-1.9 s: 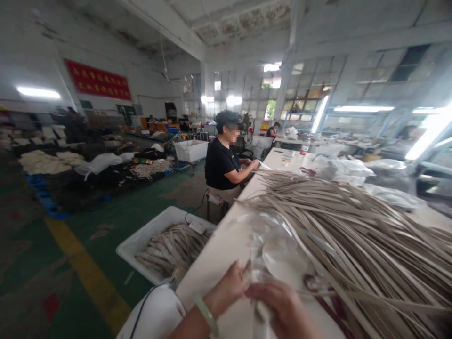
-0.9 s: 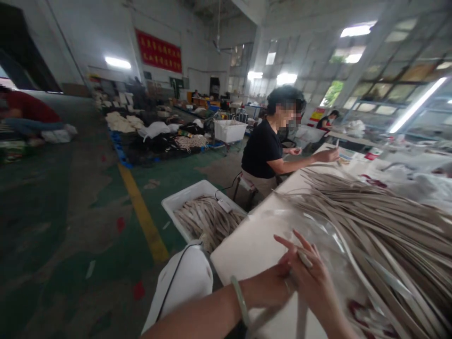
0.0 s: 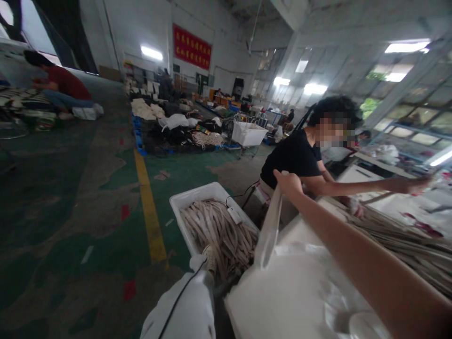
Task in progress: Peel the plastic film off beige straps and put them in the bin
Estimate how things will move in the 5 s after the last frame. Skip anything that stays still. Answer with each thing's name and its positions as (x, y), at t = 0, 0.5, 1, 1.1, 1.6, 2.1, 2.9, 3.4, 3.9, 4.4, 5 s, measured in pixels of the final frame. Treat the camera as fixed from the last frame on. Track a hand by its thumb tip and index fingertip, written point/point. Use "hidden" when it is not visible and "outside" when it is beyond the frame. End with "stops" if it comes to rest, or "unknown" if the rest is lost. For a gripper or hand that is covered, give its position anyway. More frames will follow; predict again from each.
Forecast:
beige strap: (270, 226) (230, 226) hidden hidden hidden hidden hidden hidden hidden hidden hidden
right hand: (274, 171)/(278, 183) (224, 206)/(227, 205) (286, 281)/(281, 269) outside/(351, 317) outside outside outside outside unknown

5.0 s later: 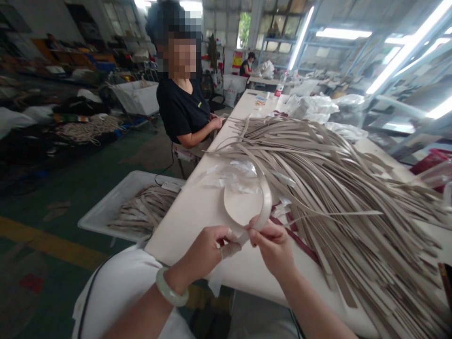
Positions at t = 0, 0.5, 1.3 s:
clear plastic film sleeve: (220, 264) (216, 271) (210, 285)
beige strap: (266, 202) (285, 222) (282, 243)
left hand: (242, 246)/(240, 247) (239, 269)/(237, 277) (236, 269)/(240, 268)
right hand: (247, 234)/(245, 234) (246, 266)/(233, 258) (269, 232)/(249, 231)

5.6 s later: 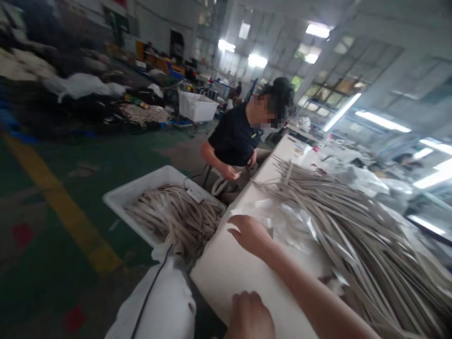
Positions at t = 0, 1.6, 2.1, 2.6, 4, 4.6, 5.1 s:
clear plastic film sleeve: hidden (281, 337) outside (307, 301) (283, 301) (275, 283) (274, 282)
left hand: (258, 321)/(267, 320) (289, 248)/(275, 255) (312, 286)/(309, 294) (311, 297)/(304, 293) (299, 286)/(286, 290) (278, 273)/(278, 283) (278, 271)/(280, 280)

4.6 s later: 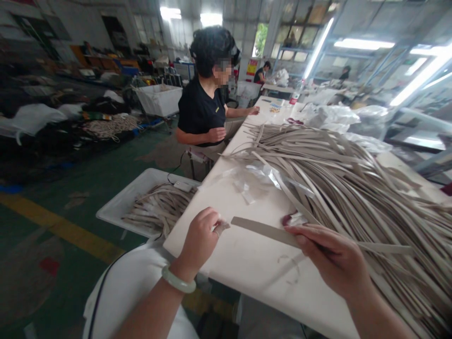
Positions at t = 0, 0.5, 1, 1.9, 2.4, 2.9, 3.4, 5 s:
clear plastic film sleeve: (220, 229) (218, 228) (221, 228) (227, 297) (224, 269) (217, 256) (213, 287) (208, 297)
beige strap: (311, 242) (307, 240) (286, 224) (269, 260) (258, 249) (245, 237) (248, 243) (243, 257)
left hand: (225, 221)/(222, 228) (223, 220)/(222, 226) (228, 223)/(226, 225) (250, 278)/(250, 281) (251, 255)/(247, 263) (230, 244)/(229, 251) (248, 249)/(239, 255) (250, 254)/(247, 255)
right hand: (297, 238)/(287, 230) (294, 234)/(285, 227) (283, 220)/(276, 219) (282, 248)/(280, 257) (276, 237)/(278, 246) (303, 245)/(304, 250) unknown

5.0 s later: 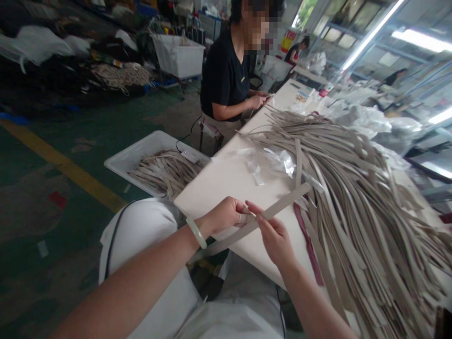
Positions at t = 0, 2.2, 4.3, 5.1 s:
beige strap: (254, 223) (254, 198) hidden hidden
right hand: (263, 210)/(255, 203) (263, 174)/(244, 186) (218, 170)/(218, 166) (257, 207)/(258, 214)

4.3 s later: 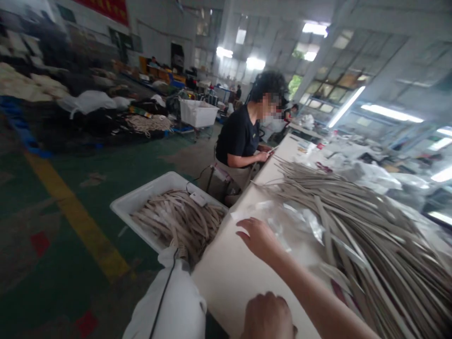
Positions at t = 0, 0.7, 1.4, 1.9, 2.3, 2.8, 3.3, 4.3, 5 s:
clear plastic film sleeve: hidden (280, 263) outside outside outside outside outside outside outside
beige strap: (335, 278) (335, 278) (335, 278) (335, 278) outside (359, 331) (391, 327) (393, 318) outside
left hand: (285, 334)/(282, 319) (285, 276)/(281, 288) (285, 295)/(276, 286) (272, 276)/(274, 275) (318, 314)/(290, 270) outside outside outside outside
right hand: (241, 232)/(239, 226) (295, 295)/(298, 306) outside outside outside outside outside outside outside

